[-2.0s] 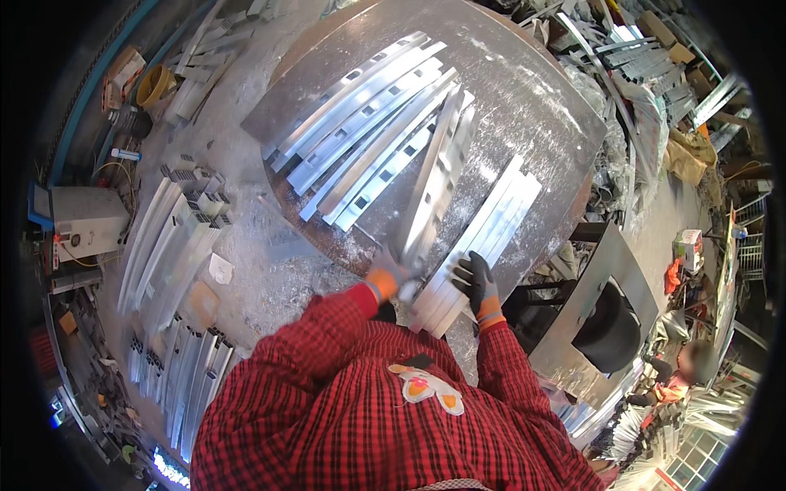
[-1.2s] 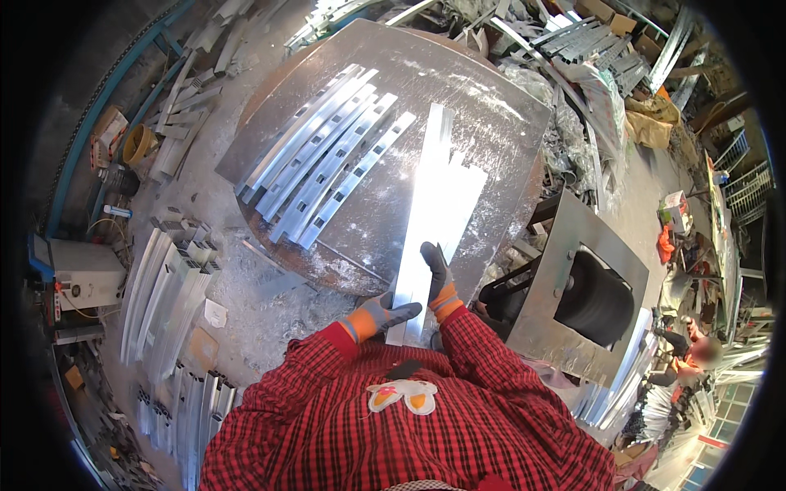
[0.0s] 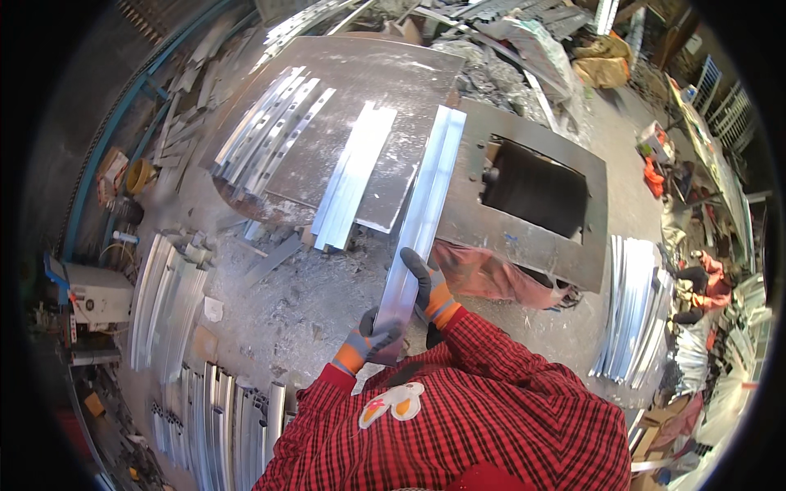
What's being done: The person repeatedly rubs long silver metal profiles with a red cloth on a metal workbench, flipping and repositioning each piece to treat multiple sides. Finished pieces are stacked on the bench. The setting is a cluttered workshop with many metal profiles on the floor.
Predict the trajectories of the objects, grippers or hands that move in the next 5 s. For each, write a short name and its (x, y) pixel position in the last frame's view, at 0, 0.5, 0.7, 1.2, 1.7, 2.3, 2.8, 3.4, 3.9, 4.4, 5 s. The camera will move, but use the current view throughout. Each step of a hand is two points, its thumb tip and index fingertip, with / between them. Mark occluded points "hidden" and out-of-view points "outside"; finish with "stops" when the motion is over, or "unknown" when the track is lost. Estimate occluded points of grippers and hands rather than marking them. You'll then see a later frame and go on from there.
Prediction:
pair of silver metal profiles with square holes: (421, 223) (504, 229) (514, 198) (506, 237) (517, 197) (508, 247) (528, 193) (510, 242) (523, 192) (512, 237) (523, 189)
left hand: (399, 329)/(392, 310) (484, 307)/(466, 293) (507, 270)/(488, 252) (486, 330)/(471, 316) (509, 272)/(488, 255) (480, 345)/(470, 333) (507, 262)/(519, 243) (497, 339)/(482, 329) (524, 247)/(513, 249) (494, 330)/(485, 318) (523, 238)/(491, 236)
right hand: (412, 254)/(406, 253) (498, 231)/(488, 233) (512, 192)/(531, 173) (481, 264)/(499, 234) (497, 202)/(513, 179) (483, 277)/(503, 252) (522, 190)/(530, 180) (490, 284)/(498, 272) (528, 201)/(532, 191) (490, 254)/(501, 223) (509, 168)/(517, 147)

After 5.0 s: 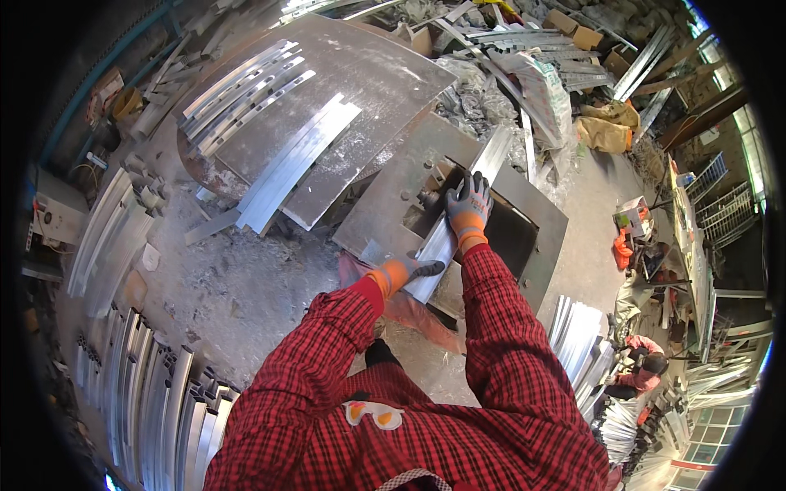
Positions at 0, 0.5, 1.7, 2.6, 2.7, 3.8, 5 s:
pair of silver metal profiles with square holes: (458, 218) (432, 275) (428, 283) (451, 253) (457, 246) (456, 228) (442, 274)
left hand: (441, 270)/(413, 260) (384, 368)/(379, 349) (383, 360)/(377, 345) (424, 329)/(417, 313) (429, 323)/(421, 306) (438, 289)/(414, 267) (405, 351)/(381, 319)
right hand: (449, 193)/(466, 173) (402, 296)/(416, 272) (402, 308)/(433, 288) (448, 270)/(460, 256) (452, 265)/(466, 250) (441, 205)/(463, 184) (431, 305)/(438, 290)

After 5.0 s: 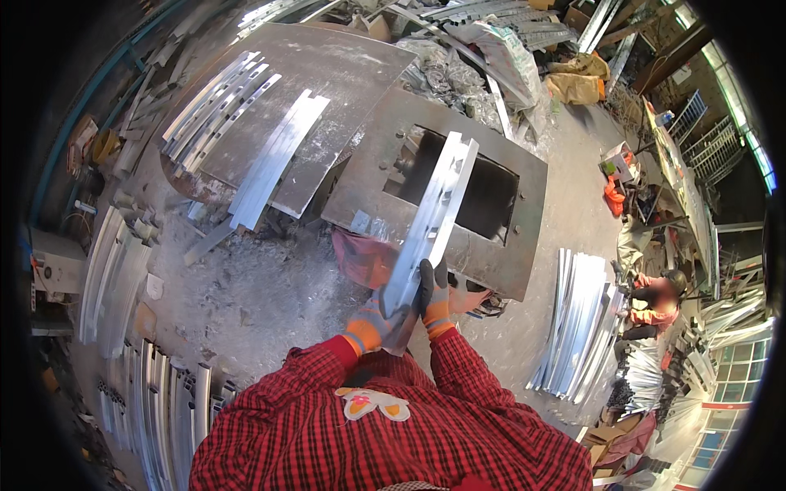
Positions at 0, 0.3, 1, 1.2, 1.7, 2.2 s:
pair of silver metal profiles with square holes: (431, 234) (441, 201) (418, 244) (398, 276) (314, 208) (376, 263)
left hand: (409, 316)/(381, 290) (428, 294)/(412, 254) (403, 330)/(391, 292) (383, 353)/(377, 304) (334, 334)/(318, 302) (331, 360)/(328, 321)
right hand: (426, 265)/(431, 251) (424, 231)/(454, 214) (427, 253)/(440, 235) (424, 247)/(398, 236) (309, 210)/(307, 190) (370, 287)/(348, 277)

